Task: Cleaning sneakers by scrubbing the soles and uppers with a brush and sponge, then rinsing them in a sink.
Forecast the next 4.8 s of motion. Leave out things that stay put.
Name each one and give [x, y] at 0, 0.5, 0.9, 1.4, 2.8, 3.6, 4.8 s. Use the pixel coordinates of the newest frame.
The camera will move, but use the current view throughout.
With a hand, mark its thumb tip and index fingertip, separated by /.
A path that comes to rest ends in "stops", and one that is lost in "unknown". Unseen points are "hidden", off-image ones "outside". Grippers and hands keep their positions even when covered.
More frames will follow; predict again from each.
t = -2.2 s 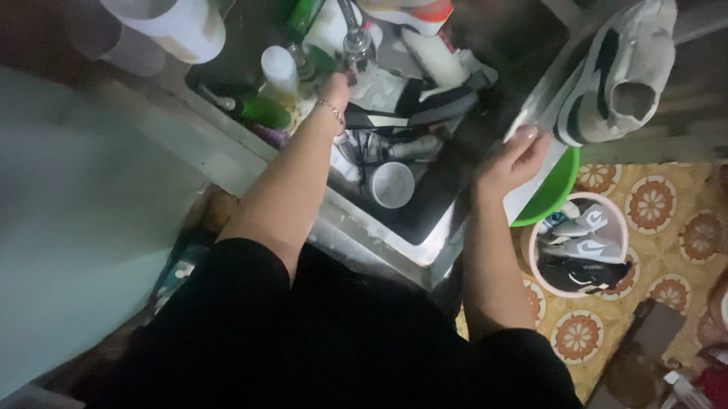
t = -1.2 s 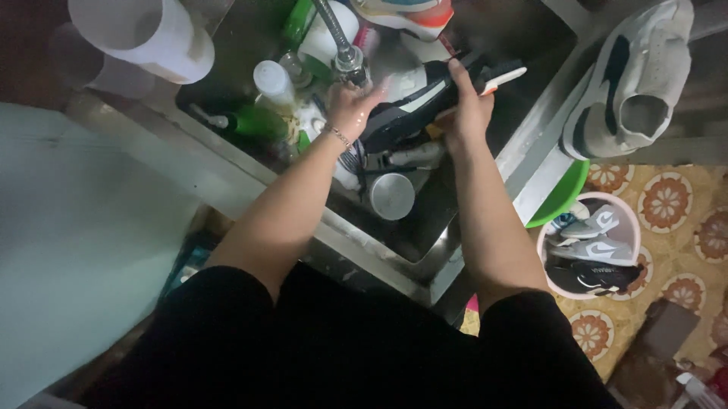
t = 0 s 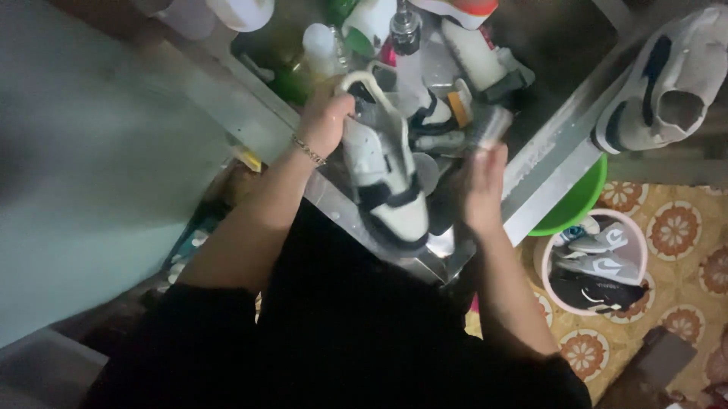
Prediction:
white and black sneaker: [383, 165] [358, 212] [370, 219] [371, 219] [373, 228] stops
white and orange scrub brush: [487, 132] [466, 140] [448, 148] [458, 147] [410, 161] [401, 169] [409, 163]
left hand: [357, 110]/[356, 101] [371, 137]/[376, 139] [403, 169]/[404, 152] [402, 153]/[405, 154] [409, 169]/[407, 155] [401, 175]/[405, 151] [408, 174]/[404, 161]
right hand: [448, 171]/[463, 152] [420, 182]/[422, 177] [447, 157]/[454, 141] [463, 161]/[464, 148] [423, 152]/[422, 162] [428, 150]/[423, 161] [425, 148]/[430, 167]

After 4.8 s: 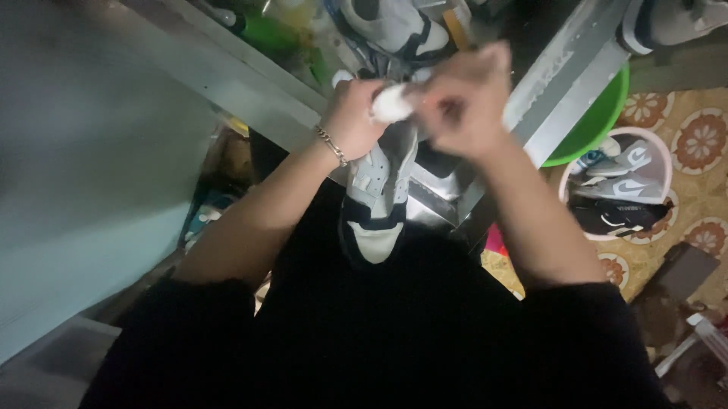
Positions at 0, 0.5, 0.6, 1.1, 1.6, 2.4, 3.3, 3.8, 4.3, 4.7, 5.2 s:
white and orange scrub brush: [407, 102] [386, 121] [415, 93] [401, 92] [423, 102] [437, 113] [430, 104] [433, 103] [460, 75] [417, 118] [461, 75]
left hand: [408, 116]/[403, 102] [397, 122]/[402, 96] [391, 128]/[403, 93] [361, 144]/[389, 82] [366, 146]/[409, 97] [366, 155]/[411, 106] [384, 124]/[410, 96] [398, 79]/[379, 111] [395, 79]/[391, 99] [392, 84]/[379, 114] [397, 79]/[392, 108]
right hand: [424, 81]/[432, 104] [415, 94]/[415, 113] [422, 90]/[433, 107] [395, 103]/[410, 104] [420, 103]/[421, 105] [429, 100]/[441, 122] [427, 108]/[434, 114] [440, 110]/[445, 112] [449, 89]/[455, 88] [438, 114]/[446, 114] [470, 85]/[476, 83]

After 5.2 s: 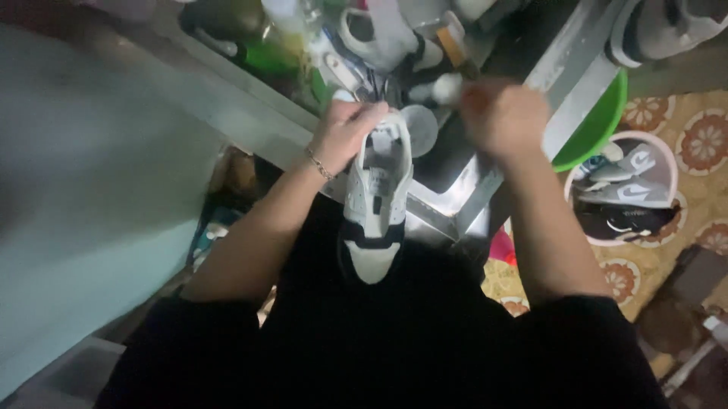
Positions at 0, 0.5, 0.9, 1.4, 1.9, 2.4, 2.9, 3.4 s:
white and black sneaker: [377, 198] [393, 156] [417, 62] outside [412, 21] outside outside outside
white and orange scrub brush: [457, 92] [426, 118] [404, 136] [404, 136] [404, 136] [404, 136] hidden hidden
left hand: [392, 103]/[389, 129] [391, 95]/[409, 71] [371, 25]/[383, 19] [372, 6]/[368, 17] [404, 10]/[389, 32] [366, 25]/[378, 15] outside/[385, 3] [401, 7]/[394, 24]
right hand: [464, 104]/[471, 101] [419, 155]/[429, 156] [416, 113]/[420, 69] [418, 6]/[458, 10] outside/[409, 26] outside/[432, 7] outside [418, 9]/outside

